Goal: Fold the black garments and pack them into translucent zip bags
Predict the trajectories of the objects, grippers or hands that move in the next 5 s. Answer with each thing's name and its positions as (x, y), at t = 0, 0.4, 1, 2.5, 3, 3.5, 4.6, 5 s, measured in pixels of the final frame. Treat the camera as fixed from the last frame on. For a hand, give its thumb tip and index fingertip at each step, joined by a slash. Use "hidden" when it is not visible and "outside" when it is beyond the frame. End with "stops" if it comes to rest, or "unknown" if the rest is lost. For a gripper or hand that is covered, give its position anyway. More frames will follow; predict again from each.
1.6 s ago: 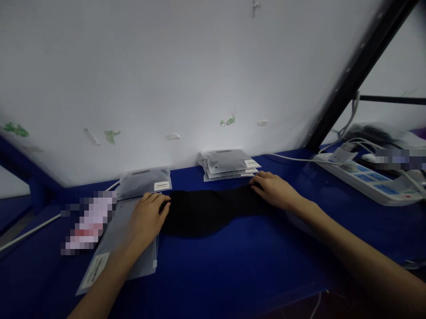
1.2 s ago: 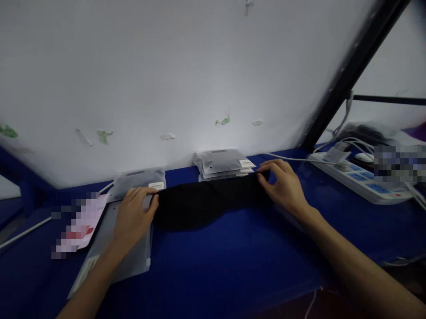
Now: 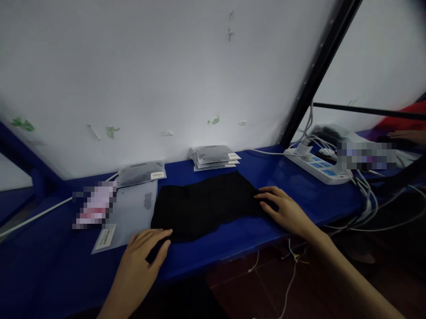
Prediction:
black garment: (203, 206) (204, 206) (211, 211) (212, 216) stops
left hand: (168, 241)/(172, 232) (168, 243)/(172, 232) (175, 226)/(179, 219) (187, 190)/(188, 183) (186, 191)/(187, 184) (187, 191)/(187, 184) (181, 181)/(182, 182) (187, 180)/(185, 180)
right hand: (261, 203)/(254, 199) (263, 204)/(256, 199) (260, 196)/(259, 197) (234, 178)/(229, 175) (239, 171)/(234, 170) (235, 174)/(231, 176) (233, 171)/(233, 171) (235, 171)/(234, 170)

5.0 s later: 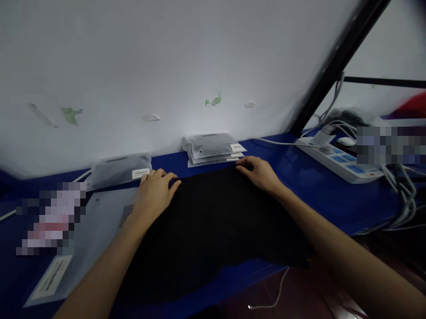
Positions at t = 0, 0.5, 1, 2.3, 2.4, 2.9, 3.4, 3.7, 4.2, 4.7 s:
black garment: (210, 226) (211, 218) (209, 225) (202, 227) (202, 228) (194, 208) (197, 210) (197, 205) (198, 203) (204, 200)
left hand: (178, 180)/(176, 179) (174, 185)/(174, 183) (180, 197)/(180, 196) (140, 293)/(156, 285) (140, 288)/(152, 279) (144, 199)/(147, 201) (152, 206)/(156, 199) (160, 214)/(159, 198) (158, 214)/(157, 197) (185, 223)/(187, 209)
right hand: (238, 167)/(237, 166) (249, 163)/(247, 165) (242, 179)/(237, 178) (291, 243)/(282, 240) (291, 239)/(283, 235) (243, 174)/(240, 174) (244, 177)/(245, 177) (247, 176)/(246, 175) (253, 177)/(252, 178) (256, 173)/(253, 170)

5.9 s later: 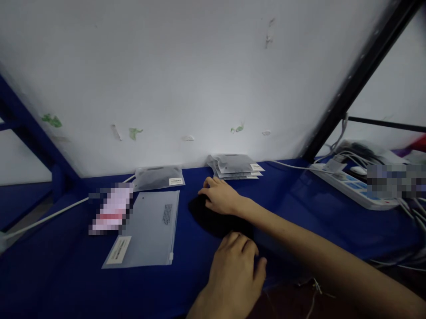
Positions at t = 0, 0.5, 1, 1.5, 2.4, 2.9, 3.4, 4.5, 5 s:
black garment: (220, 222) (242, 224) (251, 230) (259, 239) (225, 241) (216, 225) (211, 221) (203, 213) (207, 208)
translucent zip bag: (148, 228) (148, 228) (177, 218) (199, 200) (196, 195) (201, 194) (202, 196) (199, 197) (201, 201)
left hand: (261, 259)/(261, 257) (214, 235)/(213, 241) (196, 234)/(194, 228) (208, 212)/(207, 214) (203, 201)/(204, 204) (195, 217)/(195, 221) (196, 221)/(196, 225) (197, 221)/(188, 211) (191, 222)/(194, 212)
right hand: (207, 200)/(199, 194) (237, 199)/(234, 192) (247, 203)/(244, 198) (253, 208)/(246, 205) (211, 223)/(207, 224) (208, 204)/(205, 205) (213, 246)/(201, 230) (227, 204)/(222, 203) (231, 202)/(228, 201)

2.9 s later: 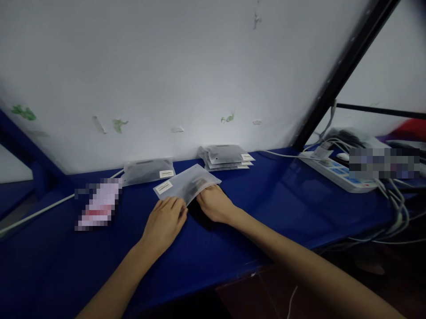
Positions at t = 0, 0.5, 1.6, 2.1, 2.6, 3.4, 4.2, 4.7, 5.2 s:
black garment: (205, 215) (199, 212) (192, 205) (195, 199) (202, 193) (189, 194) (190, 215) (188, 219) (167, 189)
translucent zip bag: (188, 186) (189, 188) (186, 189) (187, 193) (196, 191) (186, 195) (186, 214) (186, 221) (165, 190)
left hand: (184, 209)/(183, 213) (184, 212)/(184, 216) (186, 212)/(177, 204) (179, 214)/(182, 205) (184, 215)/(191, 214) (183, 215)/(189, 217) (186, 214)/(188, 213) (172, 189)/(170, 192) unknown
right hand: (197, 196)/(195, 197) (200, 235)/(189, 221) (215, 195)/(211, 194) (220, 193)/(217, 192) (228, 186)/(225, 184) (211, 200)/(205, 199) (224, 184)/(223, 181) (221, 185)/(221, 186) (219, 185)/(219, 186)

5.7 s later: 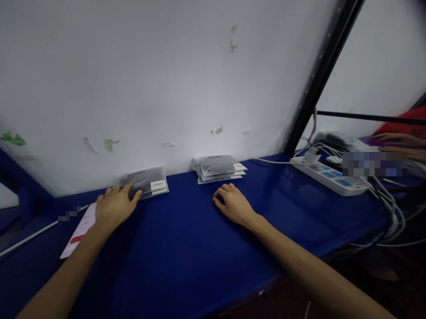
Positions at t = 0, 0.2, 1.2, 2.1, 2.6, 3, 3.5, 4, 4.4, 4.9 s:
translucent zip bag: (220, 164) (220, 164) (220, 164) (208, 173) (189, 207) (199, 235) (202, 235) (198, 236) (186, 228) (182, 227)
black garment: hidden hidden hidden (207, 171) (191, 204) (202, 234) (206, 235) (202, 234) (190, 225) (186, 225)
left hand: (141, 190)/(133, 185) (140, 191)/(131, 187) (187, 214)/(189, 208) (185, 213)/(188, 206) (184, 206)/(188, 201) (198, 222)/(194, 228) (209, 236)/(209, 220) (207, 224)/(203, 208) (197, 215)/(192, 204) (191, 213)/(188, 205)
right hand: (215, 198)/(215, 199) (215, 198)/(215, 199) (214, 196)/(214, 195) (229, 177)/(228, 171) (193, 223)/(201, 219) (207, 192)/(210, 195) (202, 189)/(205, 193) (202, 199)/(206, 204) (205, 211)/(213, 214) (208, 218)/(218, 221)

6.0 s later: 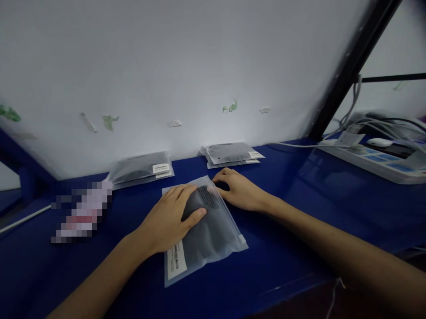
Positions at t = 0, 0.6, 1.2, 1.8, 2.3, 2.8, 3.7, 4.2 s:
translucent zip bag: (201, 229) (202, 224) (171, 229) (156, 229) stops
black garment: (205, 227) (221, 189) (223, 190) (215, 192) (211, 193) (205, 192) (220, 187) (222, 186)
left hand: (203, 209)/(200, 189) (204, 203)/(197, 184) (184, 199)/(186, 195) (194, 205)/(199, 192) (202, 214)/(203, 210) (199, 211)/(199, 202) (185, 199)/(184, 197) (186, 199)/(184, 195)
right hand: (209, 190)/(209, 189) (225, 179)/(231, 185) (218, 180)/(220, 176) (211, 194)/(221, 194) (214, 196)/(220, 191) (209, 189)/(214, 189) (267, 175)/(266, 175) (272, 175)/(272, 175)

